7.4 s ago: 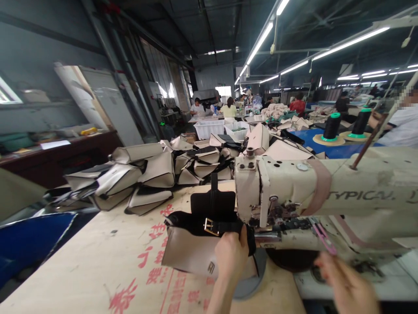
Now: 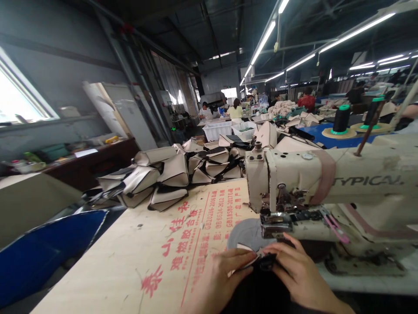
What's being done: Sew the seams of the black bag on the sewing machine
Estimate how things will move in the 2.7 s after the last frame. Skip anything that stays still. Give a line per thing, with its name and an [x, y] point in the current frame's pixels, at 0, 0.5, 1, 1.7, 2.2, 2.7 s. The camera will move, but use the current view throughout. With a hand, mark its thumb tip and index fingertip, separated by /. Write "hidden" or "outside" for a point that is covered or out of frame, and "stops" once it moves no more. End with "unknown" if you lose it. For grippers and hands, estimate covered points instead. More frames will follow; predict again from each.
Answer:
beige and black bag: [256, 279] [259, 262] [259, 260] [259, 269] [257, 267] [253, 269]
left hand: [254, 270]/[263, 257] [256, 283]/[267, 267] unknown
right hand: [274, 263]/[263, 255] [283, 273]/[268, 264] [275, 264]/[267, 266] [270, 260]/[274, 269] [271, 259]/[256, 249] [265, 256]/[253, 252]

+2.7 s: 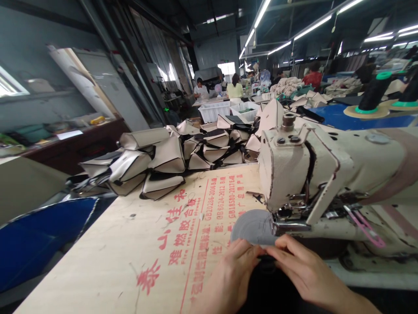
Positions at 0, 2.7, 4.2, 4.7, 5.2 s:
beige and black bag: [268, 284] [222, 264] [221, 264] [219, 261] [220, 252]
left hand: [254, 262]/[269, 260] [270, 219]/[266, 230] [270, 221]/[263, 235] [267, 218]/[260, 233] [267, 215]/[259, 230]
right hand: [281, 265]/[265, 259] [277, 228]/[268, 227] [278, 227]/[269, 228] [277, 223]/[267, 230] unknown

